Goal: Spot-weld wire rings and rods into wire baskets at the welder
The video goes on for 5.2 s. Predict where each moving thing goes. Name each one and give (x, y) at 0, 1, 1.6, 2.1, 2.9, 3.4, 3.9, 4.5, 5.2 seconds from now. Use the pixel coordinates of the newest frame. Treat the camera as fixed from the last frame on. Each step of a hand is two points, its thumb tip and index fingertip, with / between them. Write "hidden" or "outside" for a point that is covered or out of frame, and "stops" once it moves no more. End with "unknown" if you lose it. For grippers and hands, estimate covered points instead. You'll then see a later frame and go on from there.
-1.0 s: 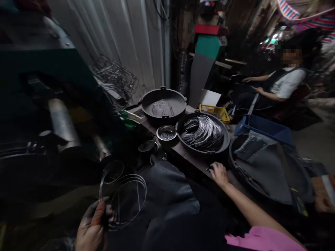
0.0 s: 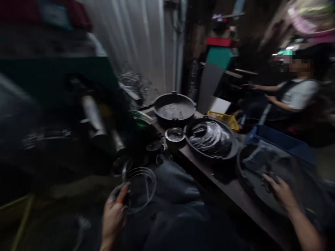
round wire basket with handle: (135, 188) (129, 199) (130, 204) (126, 205) (126, 206) (126, 206) (131, 203) (142, 198) (135, 216)
dark-handled pliers: (270, 178) (143, 189) (148, 192) (145, 196) (145, 199) (143, 199) (149, 194) (209, 170) hidden
left hand: (130, 189)/(128, 185) (131, 203)/(134, 200) (141, 209)/(147, 206) (134, 209)/(141, 207) (136, 210)/(143, 210) (134, 210)/(141, 209) (144, 214)/(145, 203) (138, 198)/(137, 193) (103, 184)/(110, 179)
right hand: (261, 175)/(259, 176) (149, 198)/(149, 196) (156, 197)/(162, 193) (149, 202)/(149, 201) (153, 204)/(156, 201) (147, 208)/(148, 207) (156, 201)/(159, 197) (210, 173)/(213, 170) (136, 160)/(133, 157)

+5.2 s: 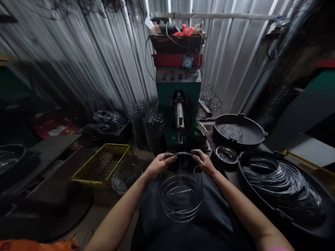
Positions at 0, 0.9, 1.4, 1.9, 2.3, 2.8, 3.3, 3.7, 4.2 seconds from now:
round wire basket with handle: (181, 192) (183, 187) (183, 183) (183, 177) (183, 176) (183, 175) (183, 175) (178, 181) (180, 181)
left hand: (176, 157)/(176, 157) (174, 150)/(175, 151) (172, 150)/(176, 148) (172, 147)/(175, 146) (173, 145)/(175, 146) (173, 144)/(175, 145) (174, 144)/(175, 146) (171, 146)/(173, 148) (145, 163)/(149, 159)
right hand: (194, 155)/(191, 153) (187, 149)/(189, 154) (187, 149)/(185, 149) (187, 145)/(186, 147) (187, 145)/(186, 147) (187, 144)/(189, 148) (187, 143)/(190, 148) (186, 146)/(188, 152) (195, 152)/(192, 152)

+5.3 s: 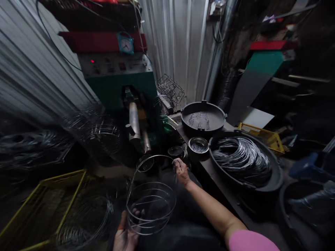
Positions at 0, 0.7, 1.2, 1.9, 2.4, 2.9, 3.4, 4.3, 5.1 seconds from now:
round wire basket with handle: (151, 201) (154, 203) (144, 196) (137, 192) (137, 180) (134, 175) (133, 174) (133, 176) (149, 201)
short metal rod: hidden hidden (186, 148) (148, 167) (147, 160) (146, 154) (146, 152) hidden hidden
left hand: (127, 215)/(131, 209) (147, 217)/(145, 212) (137, 203)/(136, 202) (135, 200)/(135, 196) (134, 189)/(135, 187) (132, 180)/(132, 179) (131, 174)/(131, 175) (128, 178)/(131, 174) (148, 206)/(146, 196)
right hand: (175, 161)/(171, 165) (195, 148)/(195, 148) (186, 148)/(186, 150) (150, 165)/(153, 170) (149, 158)/(151, 163) (148, 153)/(149, 157) (147, 150)/(149, 153) (148, 173)/(145, 176) unknown

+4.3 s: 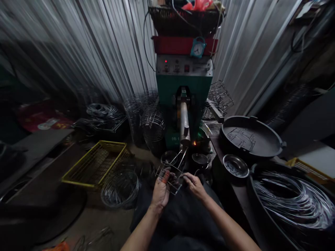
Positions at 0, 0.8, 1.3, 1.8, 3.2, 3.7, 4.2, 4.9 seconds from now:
round wire basket with handle: (171, 174) (180, 207) (174, 196) (169, 187) (173, 176) (172, 172) (170, 174) (153, 186)
short metal rod: hidden hidden hidden (198, 170) (186, 158) (185, 155) hidden hidden
left hand: (168, 175)/(170, 171) (180, 212)/(177, 199) unknown

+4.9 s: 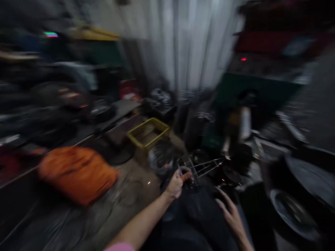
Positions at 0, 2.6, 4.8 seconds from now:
round wire basket with handle: (193, 172) (208, 191) (216, 199)
left hand: (191, 171)/(189, 170) (193, 172)/(193, 168) (223, 200)/(217, 190)
right hand: (218, 200)/(215, 192) (237, 193)/(235, 186) unknown

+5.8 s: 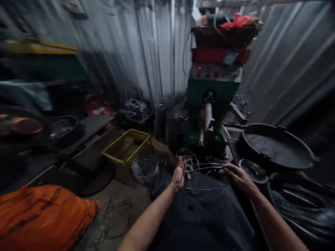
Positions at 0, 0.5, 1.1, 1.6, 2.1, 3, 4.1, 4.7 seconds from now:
round wire basket with handle: (196, 171) (200, 179) (196, 179) (193, 181) (198, 164) (201, 155) stops
left hand: (181, 157)/(192, 161) (192, 164)/(193, 163) (195, 171)/(189, 162) (194, 179)/(186, 166) (195, 166)/(187, 154) (203, 156)/(196, 146) stops

